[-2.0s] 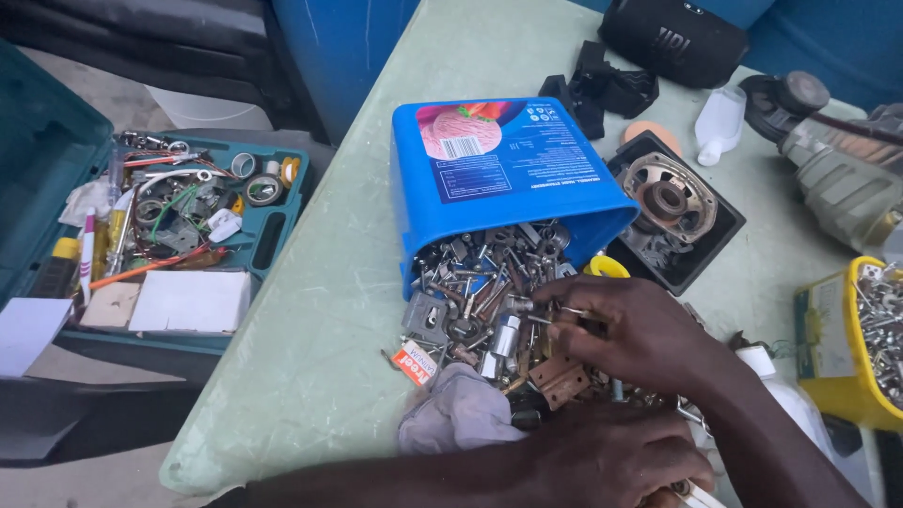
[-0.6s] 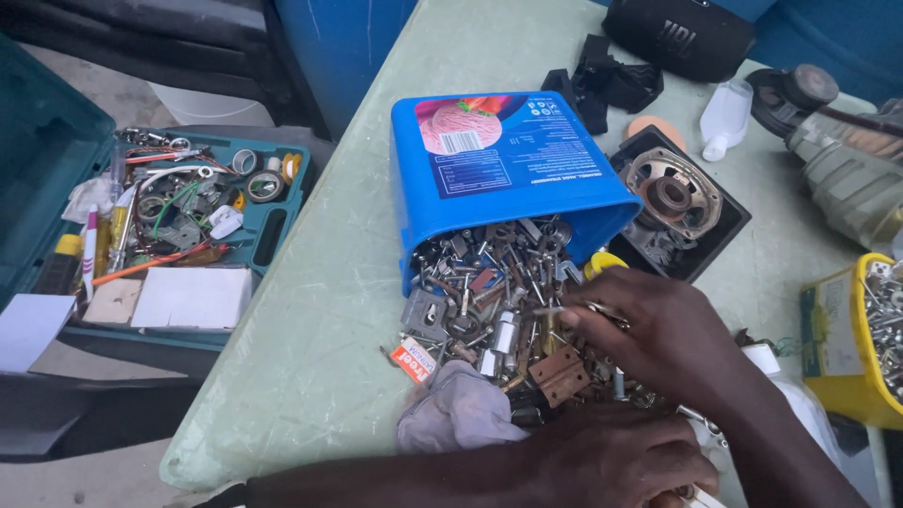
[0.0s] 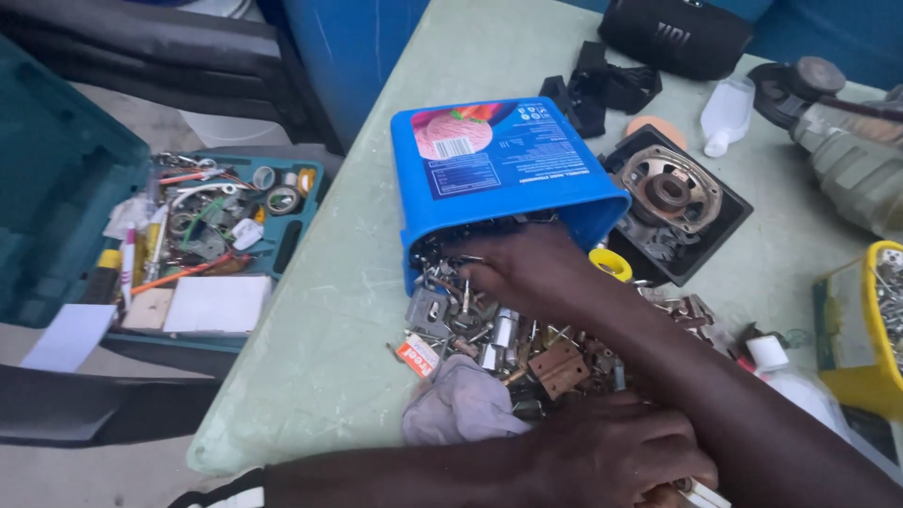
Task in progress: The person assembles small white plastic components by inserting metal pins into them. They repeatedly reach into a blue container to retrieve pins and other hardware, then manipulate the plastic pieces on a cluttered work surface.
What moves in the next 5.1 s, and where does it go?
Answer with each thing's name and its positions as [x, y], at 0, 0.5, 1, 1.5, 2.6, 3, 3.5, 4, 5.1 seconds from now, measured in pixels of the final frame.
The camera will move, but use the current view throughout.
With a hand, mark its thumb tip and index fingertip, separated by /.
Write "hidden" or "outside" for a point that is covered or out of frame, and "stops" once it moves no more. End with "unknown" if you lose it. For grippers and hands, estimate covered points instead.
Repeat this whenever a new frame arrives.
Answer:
small yellowish screwdriver: [473, 260] [486, 271] [499, 282] [468, 267] [519, 267] [462, 296] [467, 275] [504, 281] hidden
flat grey metal bracket: [430, 310] [430, 310] [430, 310] [430, 310] [430, 310] [423, 316] [401, 323] [327, 334] [327, 334]
left hand: [679, 476]/[710, 477] [691, 498]/[704, 484] [691, 488]/[697, 486] [699, 475]/[683, 497] [692, 494]/[715, 476] [694, 500]/[709, 471] [685, 484]/[673, 482] [692, 485]/[709, 483] [685, 459]/[726, 462]
right hand: [469, 274]/[447, 253] [485, 236]/[486, 227] [494, 288]/[474, 284] [466, 283]/[460, 269] [517, 276]/[526, 290] [456, 300]/[442, 301] [473, 278]/[444, 268] [514, 288]/[487, 292] [520, 245]/[527, 263]

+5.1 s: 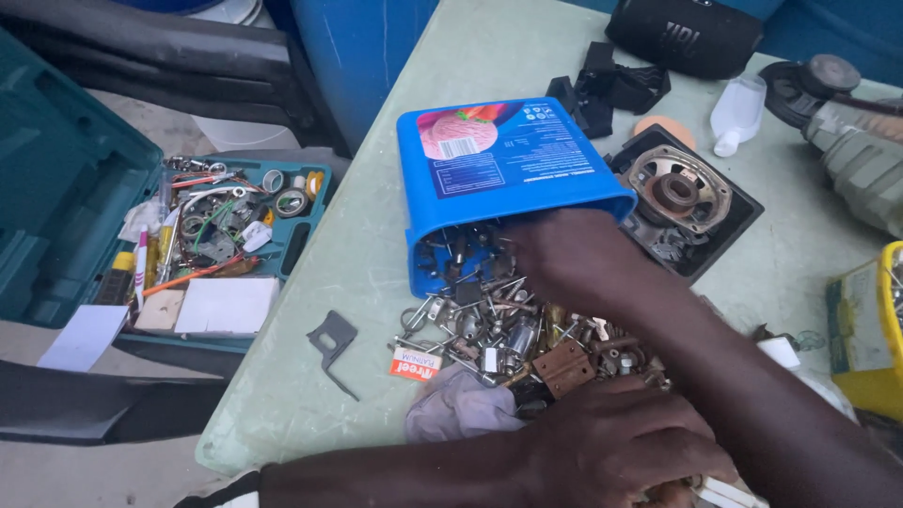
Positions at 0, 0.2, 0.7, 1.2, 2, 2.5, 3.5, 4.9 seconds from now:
white plastic component with metal fittings: [727, 494] [722, 488] [657, 336] [695, 309] [693, 329] [686, 329] [669, 337] [676, 341]
left hand: [692, 462]/[734, 465] [660, 448]/[731, 462] [640, 354]/[658, 321] [627, 299]/[622, 263] [488, 270]/[489, 257] [515, 273]/[510, 272] [516, 299]/[514, 262] [498, 249]/[511, 244]
right hand: [525, 245]/[531, 264] [498, 256]/[487, 249] [662, 299]/[628, 287] [711, 322]/[711, 307] [706, 342]/[710, 327] [698, 344]/[704, 325] [682, 355]/[690, 330] [686, 360]/[693, 333]

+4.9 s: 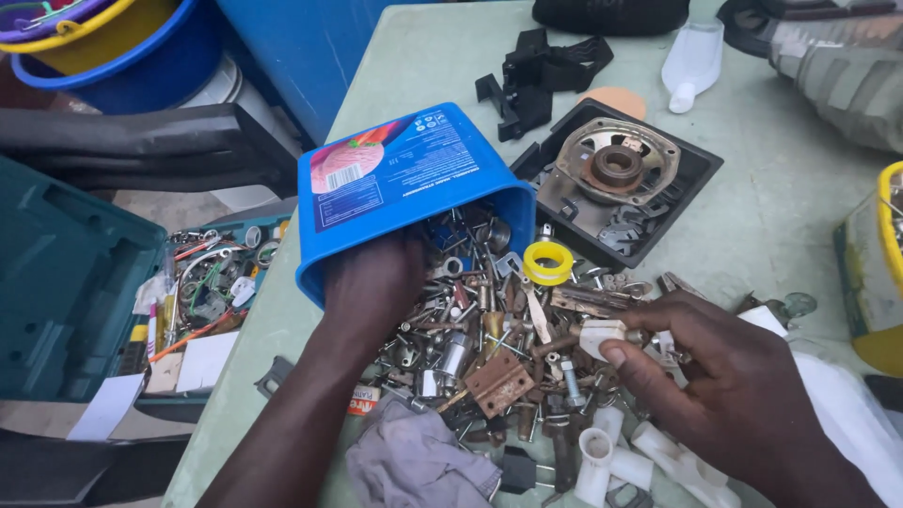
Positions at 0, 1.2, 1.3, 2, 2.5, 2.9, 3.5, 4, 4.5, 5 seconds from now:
left hand: [417, 267]/[435, 259] [457, 232]/[470, 244] [449, 241]/[437, 255] [427, 259]/[466, 241] [441, 244]/[458, 242] [431, 246]/[445, 255] [430, 249]/[442, 241] [443, 267]/[455, 222] [444, 247]/[431, 202] [445, 250]/[435, 205]

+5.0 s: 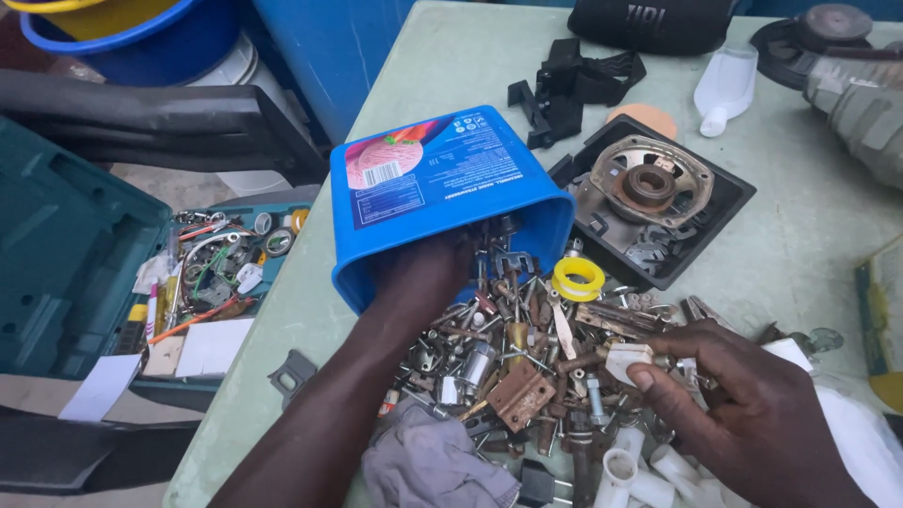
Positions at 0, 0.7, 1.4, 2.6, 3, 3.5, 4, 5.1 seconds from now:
white plastic component with metal fittings: [628, 363] [634, 352] [644, 343] [764, 273] stops
clear bottle with white cap: [856, 437] [856, 437] [856, 437] [856, 437] [826, 424] [833, 219] [810, 179] [803, 182]
left hand: [478, 252]/[469, 206] [483, 263]/[490, 212] [526, 278]/[501, 230] [524, 286]/[504, 232] [525, 283]/[501, 236] [523, 283]/[504, 233] [519, 285]/[503, 230] [512, 289]/[507, 232]
right hand: [643, 382]/[653, 352] [648, 362]/[646, 336] [667, 342]/[654, 313] [793, 267]/[781, 237] [810, 455]/[871, 407] [798, 216]/outside [797, 161]/outside outside/[827, 470]

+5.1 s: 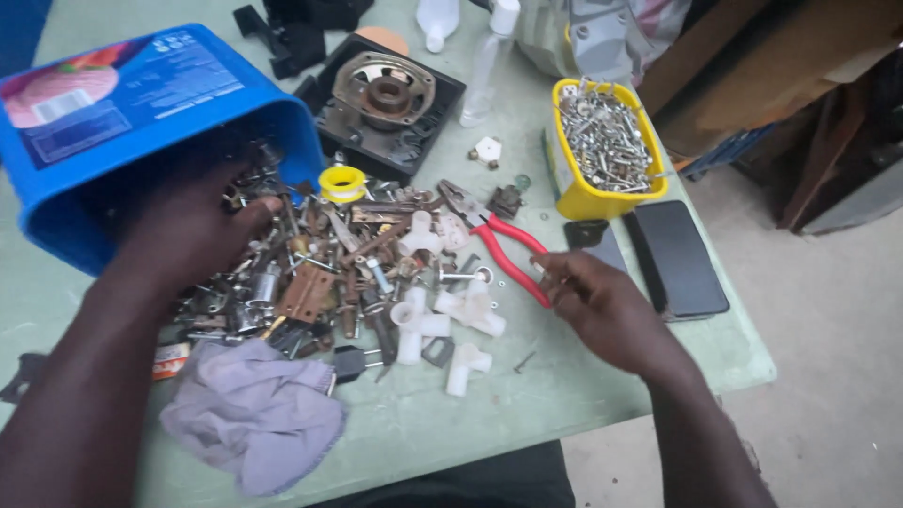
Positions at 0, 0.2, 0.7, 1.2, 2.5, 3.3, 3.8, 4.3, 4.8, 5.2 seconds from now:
small yellowish screwdriver: [545, 271] [525, 297] [534, 302] stops
crumpled lilac cloth: [255, 412] [255, 412] [255, 412] [255, 412] [255, 412] [255, 412] [267, 413] [293, 413] [203, 376] [212, 351]
left hand: [278, 204]/[259, 153] [279, 202]/[260, 153] [279, 204]/[257, 157] [273, 209]/[252, 156] [267, 211]/[252, 165] [291, 351]/[278, 277] [299, 410]/[297, 385] [322, 411]/[308, 363] [371, 364]/[366, 337] [388, 329]/[393, 297]
right hand: [549, 284]/[535, 265] [532, 310]/[520, 284] [523, 375]/[516, 368] [518, 343]/[517, 332] [482, 324]/[488, 307] [444, 356]/[459, 309] [429, 336]/[429, 318] [610, 175]/[596, 157] [593, 147]/[578, 151] [635, 123]/[626, 119]

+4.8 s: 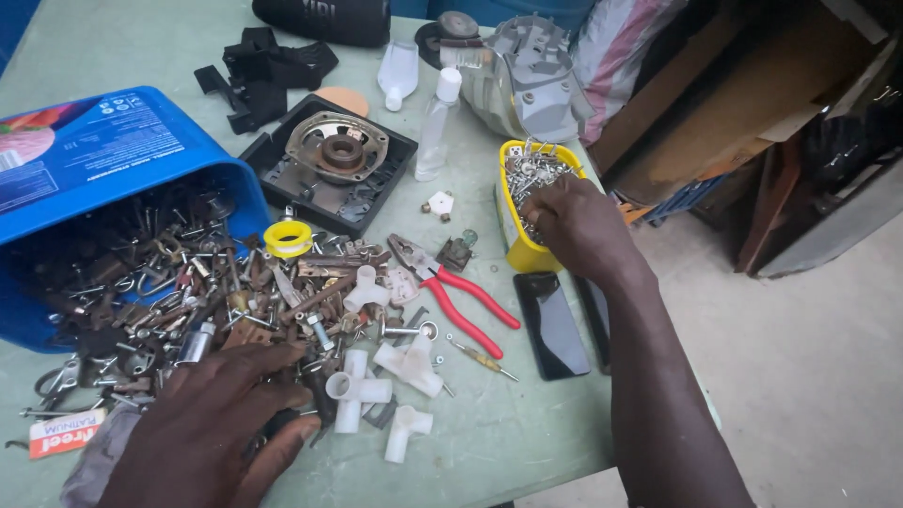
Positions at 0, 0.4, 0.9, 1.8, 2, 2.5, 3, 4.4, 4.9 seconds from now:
crumpled lilac cloth: [110, 452] [123, 423] hidden hidden hidden hidden hidden hidden hidden
small silver screw: hidden hidden hidden hidden hidden hidden [585, 213] [574, 181] [573, 180]
left hand: [306, 429]/[303, 400] [325, 391]/[331, 358] [360, 321]/[360, 294] [350, 314]/[349, 296] [348, 318]/[350, 295] stops
right hand: [535, 209]/[523, 211] [573, 188]/[565, 184] [608, 187]/[600, 172] [582, 191]/[571, 186] [607, 189]/[597, 182] [586, 214]/[581, 211] [586, 212]/[584, 208] [583, 185]/[580, 167] [586, 184]/[581, 171]

